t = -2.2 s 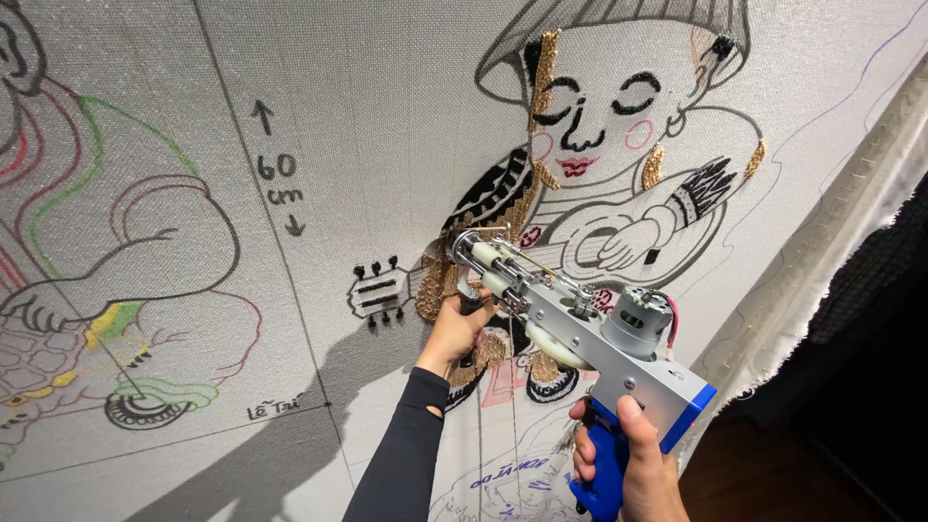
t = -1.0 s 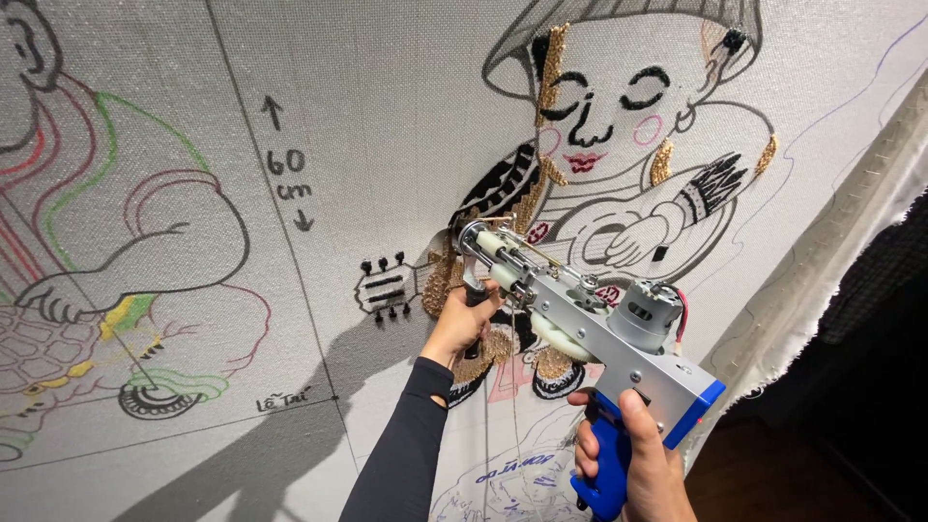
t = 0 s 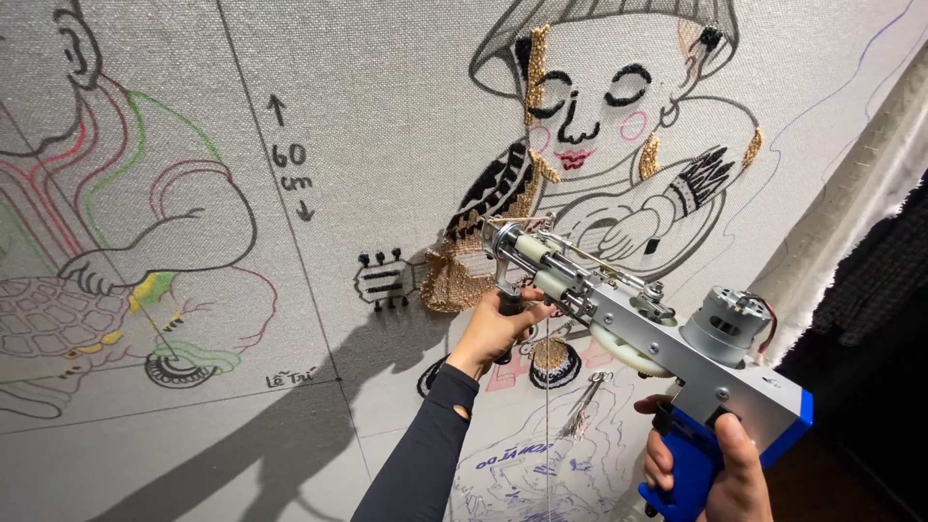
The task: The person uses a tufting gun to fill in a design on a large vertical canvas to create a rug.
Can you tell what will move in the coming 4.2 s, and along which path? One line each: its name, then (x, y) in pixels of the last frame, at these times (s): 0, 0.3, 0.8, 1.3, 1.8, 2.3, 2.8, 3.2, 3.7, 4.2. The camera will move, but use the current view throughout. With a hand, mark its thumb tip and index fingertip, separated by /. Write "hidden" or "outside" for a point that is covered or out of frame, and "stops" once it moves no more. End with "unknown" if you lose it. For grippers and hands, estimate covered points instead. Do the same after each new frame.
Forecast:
silver and blue tufting gun: (667, 348) (681, 350) (681, 353) (669, 354) (669, 357) (666, 354) (644, 340) (647, 336) (644, 333) (652, 337)
left hand: (547, 311)/(543, 299) (471, 245)/(456, 238) (446, 227)/(441, 227) (460, 242)/(448, 243) (448, 234)/(442, 237) (459, 244)/(448, 233) (536, 322)/(524, 294) (533, 306)/(531, 302) (535, 308)/(533, 310) (541, 315)/(537, 311)
right hand: (731, 416)/(661, 395) (735, 415)/(658, 413) (733, 421)/(653, 415) (722, 422)/(644, 418) (721, 427)/(645, 420) (719, 425)/(646, 418) (700, 404)/(649, 383) (698, 398)/(637, 395) (693, 394)/(629, 397) (709, 405)/(644, 403)

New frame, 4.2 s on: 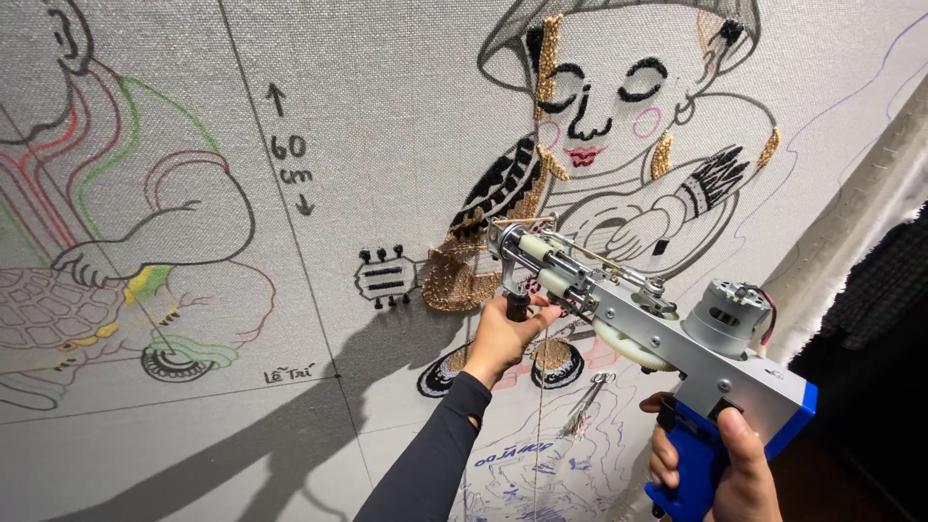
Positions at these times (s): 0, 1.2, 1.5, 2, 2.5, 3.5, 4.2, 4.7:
silver and blue tufting gun: (667, 338) (671, 362) (626, 370) (589, 381) (571, 391) (597, 367) (706, 321) (696, 310)
left hand: (553, 314)/(548, 310) (520, 336)/(511, 301) (522, 361)/(515, 335) (483, 376)/(484, 384) (464, 404)/(459, 380) (498, 369)/(495, 363) (576, 296)/(574, 296) (573, 286)/(571, 293)
right hand: (727, 408)/(657, 405) (744, 436)/(660, 428) (708, 429)/(633, 430) (685, 434)/(610, 432) (666, 435)/(594, 441) (689, 416)/(617, 430) (800, 388)/(699, 390) (786, 374)/(693, 379)

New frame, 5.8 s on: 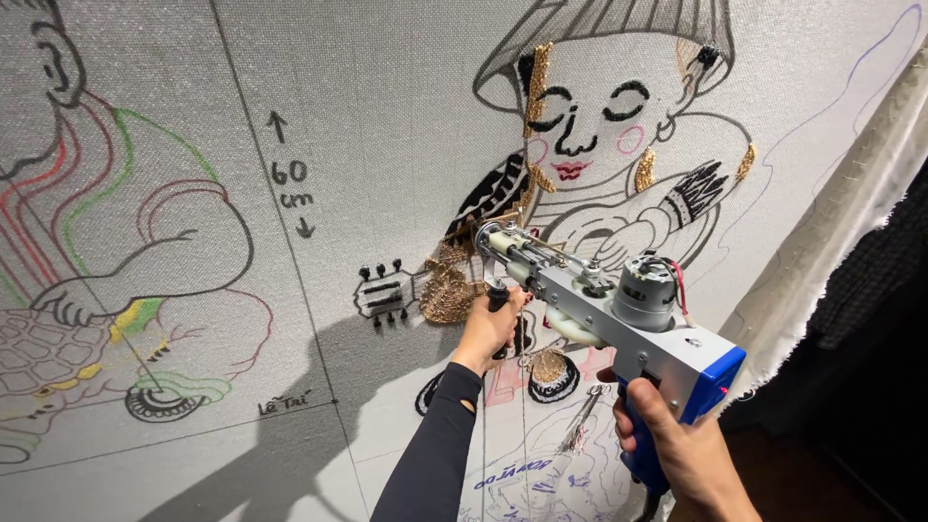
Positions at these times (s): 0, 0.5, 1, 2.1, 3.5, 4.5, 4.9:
silver and blue tufting gun: (606, 319) (594, 325) (602, 325) (638, 327) (659, 337) (583, 334) (593, 327)
left hand: (522, 292)/(526, 298) (509, 294)/(507, 313) (510, 290)/(514, 306) (533, 305)/(536, 304) (549, 330)/(545, 334) (523, 306)/(523, 301) (524, 301)/(518, 300)
right hand: (633, 382)/(623, 386) (620, 381)/(592, 393) (630, 379)/(595, 393) (710, 386)/(633, 388) (743, 400)/(651, 396) (610, 423)/(640, 388) (618, 399)/(607, 399)

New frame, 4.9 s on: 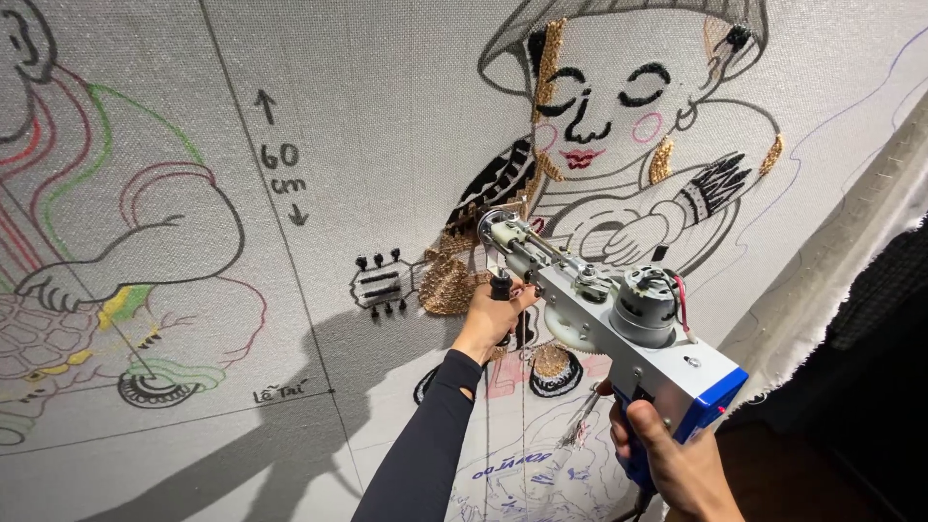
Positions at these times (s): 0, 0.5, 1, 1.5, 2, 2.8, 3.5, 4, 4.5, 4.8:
silver and blue tufting gun: (606, 322) (600, 321) (609, 321) (672, 338) (682, 332) (658, 326) (672, 326) (696, 335) (687, 329) (681, 328)
left hand: (535, 291)/(528, 290) (530, 289)/(528, 289) (532, 291)/(526, 287) (556, 304)/(556, 307) (564, 309)/(564, 303) (557, 307)/(556, 304) (560, 306)/(557, 303) (571, 314)/(567, 310) stops
right hand: (630, 398)/(618, 397) (626, 395)/(614, 395) (630, 393)/(613, 390) (751, 414)/(661, 391) (774, 414)/(668, 390) (738, 404)/(652, 391) (764, 408)/(661, 391) (799, 423)/(680, 402) (787, 416)/(671, 395) (778, 414)/(670, 395)

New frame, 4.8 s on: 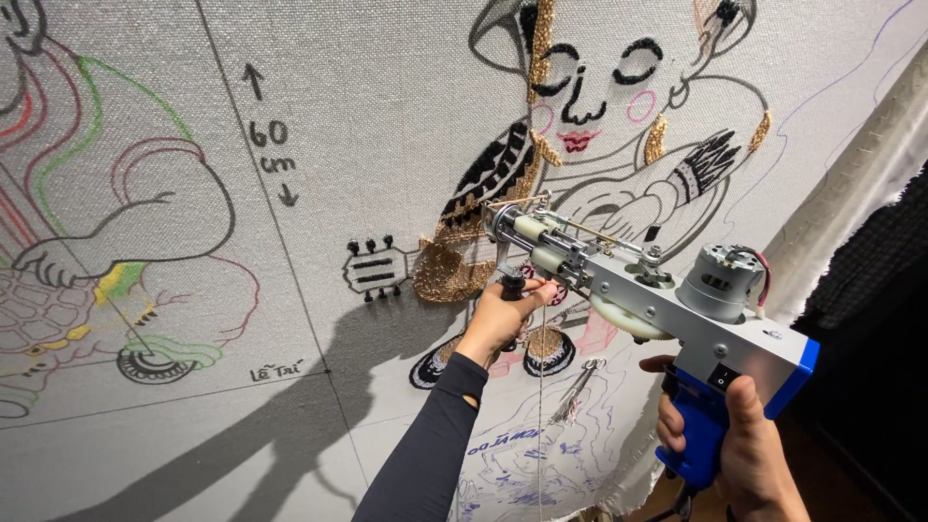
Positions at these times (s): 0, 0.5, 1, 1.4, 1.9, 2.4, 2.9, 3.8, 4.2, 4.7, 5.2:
silver and blue tufting gun: (660, 304) (639, 308) (584, 312) (589, 313) (601, 310) (643, 303) (670, 311) (629, 306) (599, 308) (602, 305) (604, 301)
left hand: (551, 292)/(547, 287) (543, 286)/(540, 282) (512, 277)/(511, 280) (515, 278)/(513, 282) (522, 275)/(518, 277) (539, 286)/(540, 288) (554, 296)/(554, 296) (541, 288)/(538, 288) (516, 279)/(513, 282) (519, 274)/(520, 271) (517, 273)/(516, 272)
right hand: (747, 381)/(649, 370) (696, 379)/(632, 370) (602, 380)/(596, 381) (607, 381)/(596, 383) (623, 377)/(599, 380) (719, 375)/(635, 363) (755, 384)/(656, 375) (683, 373)/(627, 372) (626, 365)/(586, 373) (633, 360)/(598, 363) (637, 357)/(594, 372)

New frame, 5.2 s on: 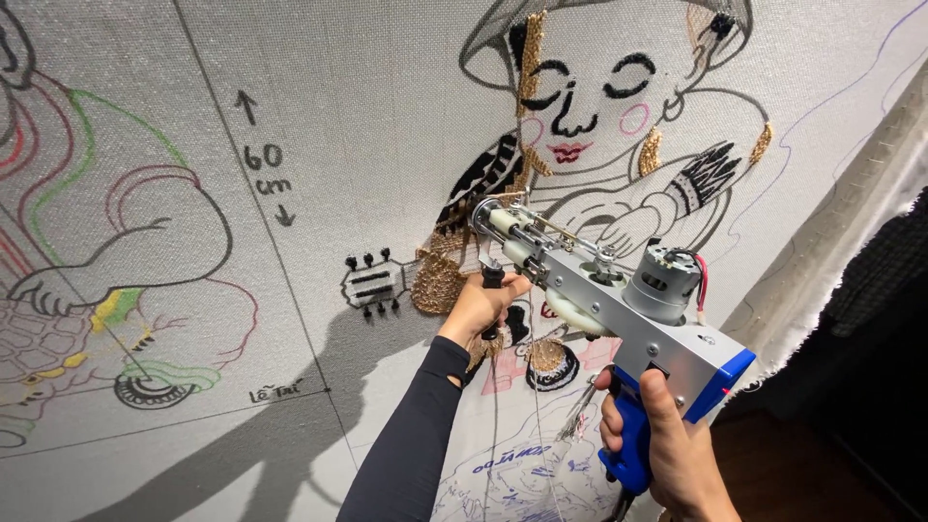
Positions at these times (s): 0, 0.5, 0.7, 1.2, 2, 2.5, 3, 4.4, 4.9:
silver and blue tufting gun: (616, 312) (625, 313) (654, 318) (703, 323) (709, 330) (704, 333) (700, 332) (693, 343) (695, 343)
left hand: (528, 284)/(527, 282) (542, 290)/(541, 286) (554, 299)/(555, 298) (557, 293)/(558, 282) (485, 220)/(480, 223) (481, 213)/(475, 218) (477, 216)/(464, 217) (485, 217)/(481, 223) (492, 228)/(482, 235)
right hand: (650, 370)/(607, 384) (681, 374)/(623, 376) (730, 393)/(646, 383) (803, 412)/(679, 390) (795, 412)/(684, 395) (791, 411)/(682, 400) (789, 415)/(699, 377) (781, 419)/(675, 408) (784, 420)/(678, 408)

